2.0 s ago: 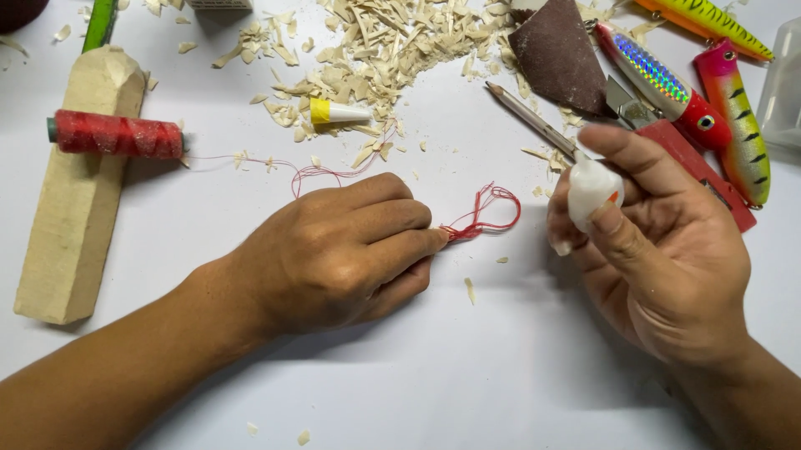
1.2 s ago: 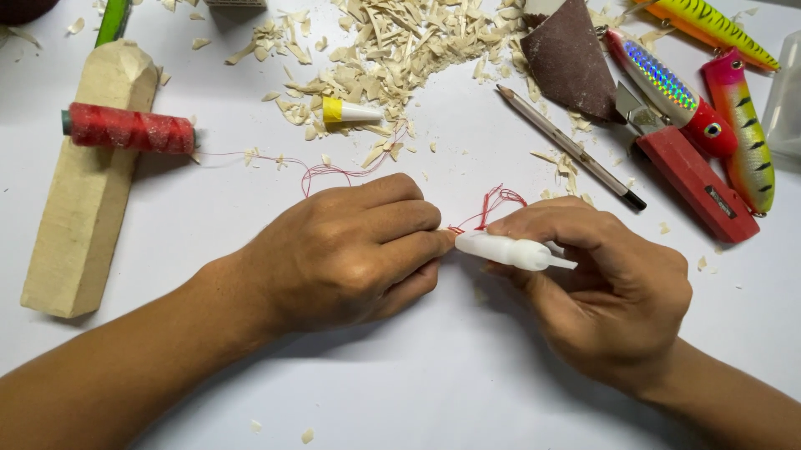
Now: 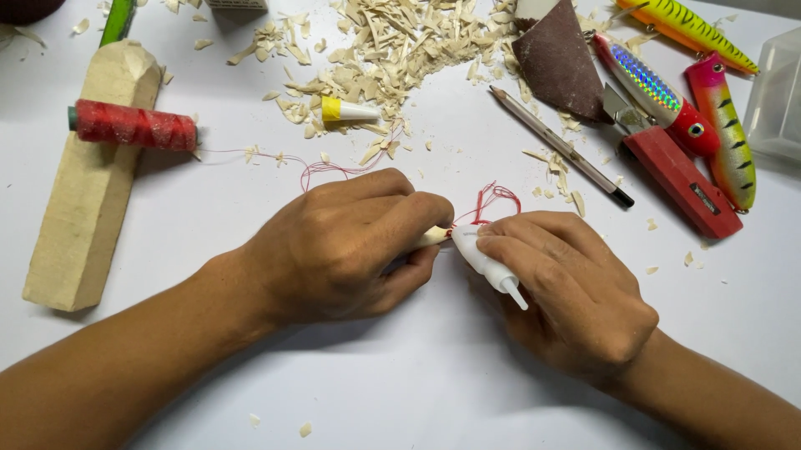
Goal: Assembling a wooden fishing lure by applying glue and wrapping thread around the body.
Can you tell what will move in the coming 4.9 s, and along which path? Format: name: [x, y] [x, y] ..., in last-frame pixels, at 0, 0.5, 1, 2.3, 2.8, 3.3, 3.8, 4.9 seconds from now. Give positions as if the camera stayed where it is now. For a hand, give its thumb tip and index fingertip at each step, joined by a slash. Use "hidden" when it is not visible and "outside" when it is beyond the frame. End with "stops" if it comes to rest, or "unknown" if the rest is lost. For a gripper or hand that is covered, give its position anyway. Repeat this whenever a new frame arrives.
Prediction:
white glue bottle: [487, 262] [489, 254] [487, 256] [494, 244] [548, 166] stops
left hand: [426, 227]/[444, 222] [435, 232]/[463, 205] [429, 231]/[453, 207] [432, 233]/[445, 208] [428, 230]/[443, 212] [426, 228]/[442, 210] [425, 229]/[436, 211] [426, 227]/[430, 210]
right hand: [498, 263]/[485, 241] [502, 252]/[484, 237] [498, 259]/[484, 239] [490, 246]/[481, 227] [518, 164]/[550, 151] [604, 69]/[621, 43] [443, 68]/[435, 53] [474, 226]/[473, 223]

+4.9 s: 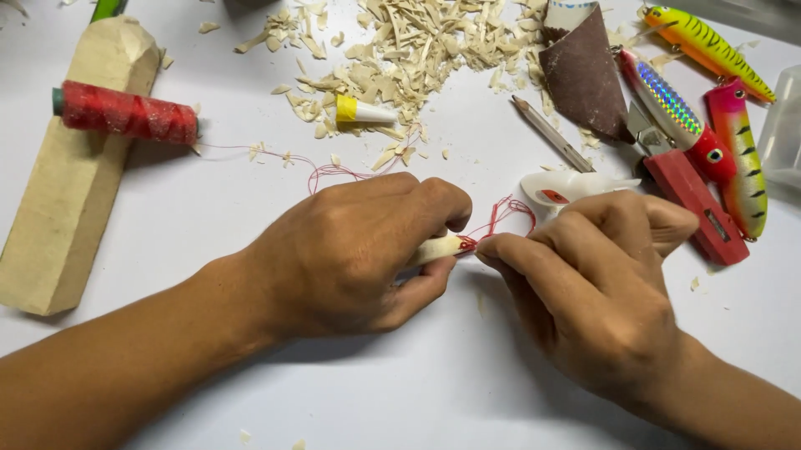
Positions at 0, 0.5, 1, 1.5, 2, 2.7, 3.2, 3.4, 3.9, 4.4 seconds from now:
left hand: [448, 242]/[455, 227] [446, 242]/[453, 227] [449, 249]/[455, 227] [449, 241]/[455, 225] [449, 248]/[456, 229] [445, 248]/[453, 230] [450, 244]/[473, 241] [456, 251]/[478, 253] [461, 255]/[450, 270] [454, 268]/[461, 268]
right hand: [497, 245]/[495, 241] [512, 249]/[490, 228] [489, 276]/[480, 244] [498, 265]/[495, 241] [504, 252]/[498, 245] [496, 295]/[496, 272] [477, 295]/[478, 278] [478, 295]/[480, 278] [504, 294]/[499, 272] [497, 302]/[484, 276]

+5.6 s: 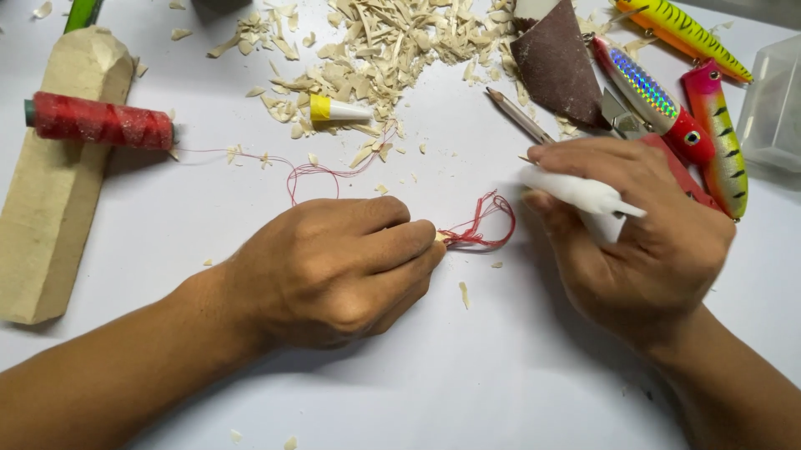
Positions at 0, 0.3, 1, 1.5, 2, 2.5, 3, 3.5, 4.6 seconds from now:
white glue bottle: [576, 191] [519, 246] [515, 265] [494, 267] [513, 261] [514, 259] [496, 261] [508, 252] [484, 246]
left hand: [442, 248]/[413, 259] [441, 247]/[420, 253] [443, 245]/[418, 254] [440, 242]/[395, 266] [435, 244]/[379, 275] [433, 250]/[382, 269] [431, 246]/[373, 269] [433, 247]/[375, 265] [427, 244]/[390, 258]
right hand: [533, 184]/[545, 163] [513, 270]/[506, 221] [509, 278]/[504, 241] [506, 292]/[500, 245] [504, 277]/[504, 244] [509, 277]/[505, 243] [496, 273]/[496, 242] [501, 273]/[496, 237] [492, 249]/[489, 226]

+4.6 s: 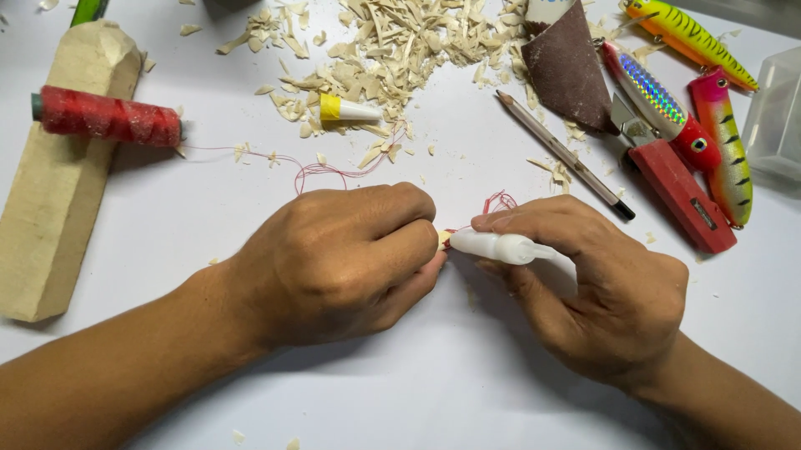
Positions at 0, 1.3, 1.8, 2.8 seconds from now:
carved wooden lure body: [442, 239] [441, 238] [438, 239] [417, 251]
left hand: [439, 244]/[401, 257] [441, 231]/[405, 253] [436, 234]/[405, 253] [474, 278]/[389, 251]
right hand: [502, 250]/[500, 227] [484, 249]/[475, 227] [469, 250]/[472, 228] [484, 256]/[481, 231]

